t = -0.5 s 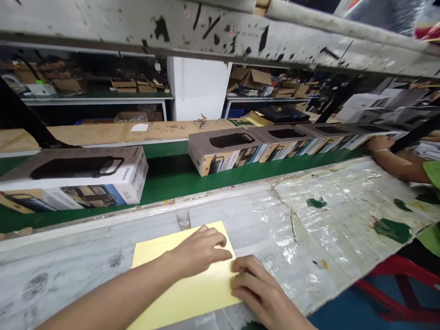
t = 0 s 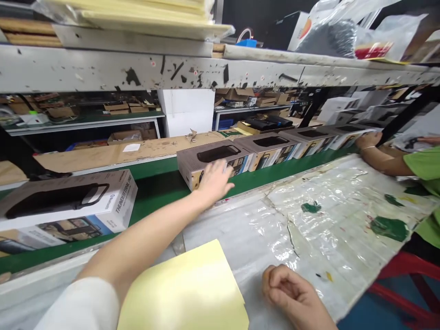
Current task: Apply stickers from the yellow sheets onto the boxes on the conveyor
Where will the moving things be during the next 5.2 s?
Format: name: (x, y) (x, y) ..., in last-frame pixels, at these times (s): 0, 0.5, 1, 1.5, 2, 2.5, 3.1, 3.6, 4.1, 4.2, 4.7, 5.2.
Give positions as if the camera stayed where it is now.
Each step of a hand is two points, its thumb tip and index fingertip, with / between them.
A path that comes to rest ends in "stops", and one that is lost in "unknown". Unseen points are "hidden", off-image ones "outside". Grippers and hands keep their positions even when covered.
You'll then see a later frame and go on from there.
speaker product box: (213, 162) (201, 174) (199, 174) (197, 174) (193, 177) (171, 188) stops
yellow backing sheet: (184, 295) (184, 295) (184, 295) (184, 295) (184, 295) (184, 295) (176, 284) hidden outside stops
stack of yellow sticker sheets: hidden hidden hidden hidden hidden hidden outside outside (173, 312) (174, 306) (183, 301) (185, 307)
left hand: (230, 188)/(229, 175) (194, 185)/(195, 169) (191, 185)/(191, 172) (188, 185)/(187, 172) (186, 188)/(192, 177) (184, 230)/(183, 212) (143, 269)/(142, 269) unknown
right hand: (269, 287)/(271, 287) (225, 225)/(223, 218) (198, 179)/(193, 176) (196, 185)/(194, 168) (202, 174)/(200, 172) (237, 289)/(232, 273) (222, 270)/(228, 250) unknown

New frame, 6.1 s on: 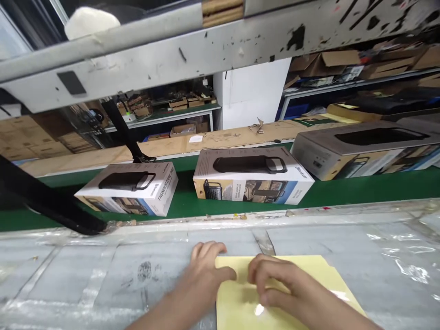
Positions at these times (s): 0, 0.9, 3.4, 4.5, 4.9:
stack of yellow sticker sheets: (285, 298) (278, 285) (278, 285) (293, 305) (286, 310)
left hand: (226, 277)/(233, 284) (221, 153)/(223, 155) (213, 234)/(214, 248) (235, 273)/(235, 262) (234, 271)/(240, 278)
right hand: (259, 292)/(267, 300) (232, 147)/(234, 144) (265, 269)/(259, 261) (252, 285)/(248, 303) (253, 294)/(260, 305)

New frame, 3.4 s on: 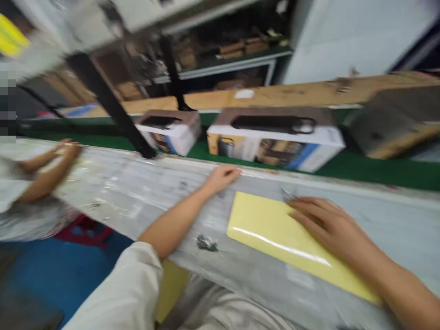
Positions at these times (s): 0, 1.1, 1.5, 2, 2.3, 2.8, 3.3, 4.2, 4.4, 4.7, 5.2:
speaker product box: (275, 138) (275, 138) (275, 138) (254, 126) (247, 129) (247, 127) (243, 128) (236, 136) stops
stack of yellow sticker sheets: (292, 240) (300, 246) (292, 242) (299, 235) (299, 235) (299, 235) (299, 235) (299, 235) (299, 235) (299, 235) (304, 239)
left hand: (244, 175)/(242, 185) (256, 205)/(258, 199) (255, 203)/(259, 209) (326, 122)/(310, 109) (315, 125)/(300, 112) (310, 123)/(298, 112) (304, 125)/(296, 115) (302, 123)/(292, 119) (313, 119)/(292, 133) (283, 178)/(273, 183) (259, 199)/(268, 193)
right hand: (288, 206)/(283, 202) (269, 214)/(261, 222) (269, 217)/(273, 224) (378, 121)/(383, 114) (322, 107)/(337, 100) (294, 114)/(313, 107) (296, 108)/(302, 116) unknown

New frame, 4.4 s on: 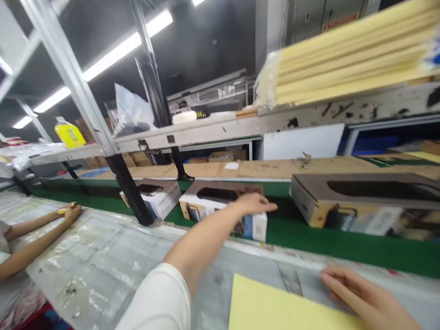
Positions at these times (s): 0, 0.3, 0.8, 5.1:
stack of yellow sticker sheets: (282, 310) (282, 310) outside hidden
left hand: (277, 198)/(267, 206) (263, 256)/(258, 261) (252, 281)/(260, 273) unknown
right hand: (313, 271)/(315, 276) (310, 287)/(306, 282) (242, 328)/outside unknown

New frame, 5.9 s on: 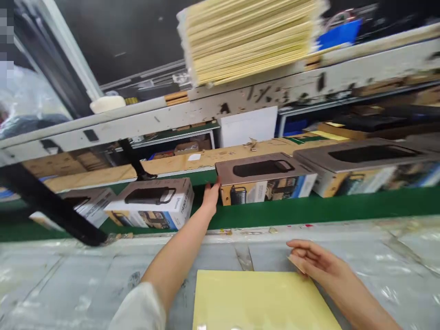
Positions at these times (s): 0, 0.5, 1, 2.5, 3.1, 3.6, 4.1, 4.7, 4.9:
speaker product box: (262, 177) (270, 179) (264, 177) hidden hidden (231, 184) stops
stack of yellow sticker sheets: (261, 303) (261, 303) (261, 303) (261, 303) (261, 303) (261, 303) (276, 310) (283, 322) (279, 324)

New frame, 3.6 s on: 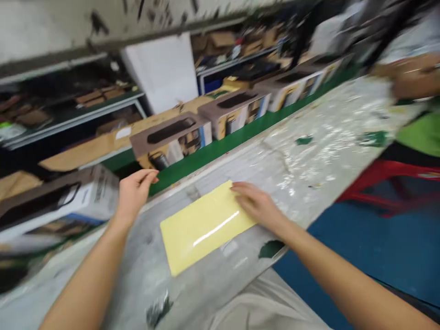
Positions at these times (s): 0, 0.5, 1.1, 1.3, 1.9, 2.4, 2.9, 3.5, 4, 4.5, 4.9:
stack of yellow sticker sheets: (206, 225) (209, 222) (213, 222) (212, 224) (212, 228) (208, 220) (208, 220) (208, 220) (217, 226) (216, 230) (215, 232)
left hand: (154, 173)/(155, 177) (180, 223)/(185, 217) (190, 240)/(182, 203) (190, 241)/(180, 200) (185, 227)/(190, 227) (163, 157)/(159, 146) (161, 157)/(157, 148) (159, 161)/(158, 149) (178, 230)/(164, 204) (190, 254)/(168, 213) (190, 255)/(165, 213)
right hand: (236, 195)/(227, 191) (199, 238)/(195, 243) (198, 238)/(196, 247) (198, 238)/(191, 245) (208, 207)/(213, 210) (166, 146)/(159, 145) (169, 151)/(159, 142) unknown

